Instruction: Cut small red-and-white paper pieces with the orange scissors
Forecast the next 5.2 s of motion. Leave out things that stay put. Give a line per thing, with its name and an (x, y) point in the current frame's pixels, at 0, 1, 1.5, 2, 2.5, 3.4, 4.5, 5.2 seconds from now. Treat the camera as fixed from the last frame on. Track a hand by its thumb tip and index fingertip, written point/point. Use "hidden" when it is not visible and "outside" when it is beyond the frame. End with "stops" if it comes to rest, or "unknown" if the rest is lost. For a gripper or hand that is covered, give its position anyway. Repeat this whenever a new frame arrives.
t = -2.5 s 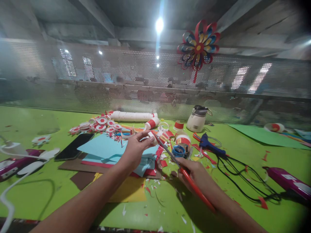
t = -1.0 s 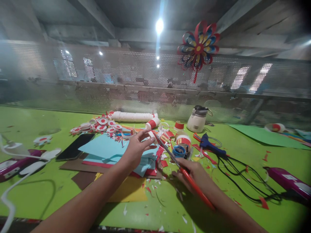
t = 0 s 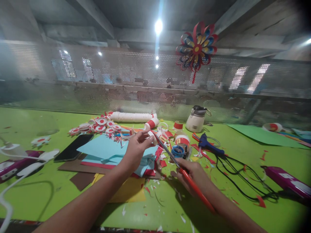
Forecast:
right hand: (176, 173)/(171, 168) (177, 172)/(171, 169) (177, 171)/(168, 164) (177, 172)/(171, 167) (176, 172)/(169, 164) (176, 171)/(169, 165) (176, 171)/(169, 163) (176, 171)/(169, 160)

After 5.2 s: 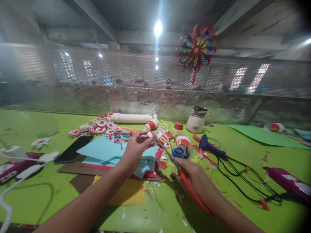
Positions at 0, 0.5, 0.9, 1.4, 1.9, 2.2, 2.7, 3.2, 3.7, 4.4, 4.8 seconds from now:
right hand: (177, 173)/(170, 161) (178, 174)/(169, 165) (178, 174)/(170, 168) (178, 175)/(172, 172) (179, 173)/(169, 163) (179, 173)/(168, 162) (179, 173)/(169, 163) (179, 173)/(169, 164) (179, 173)/(169, 165) (177, 172)/(168, 165) (176, 172)/(169, 160)

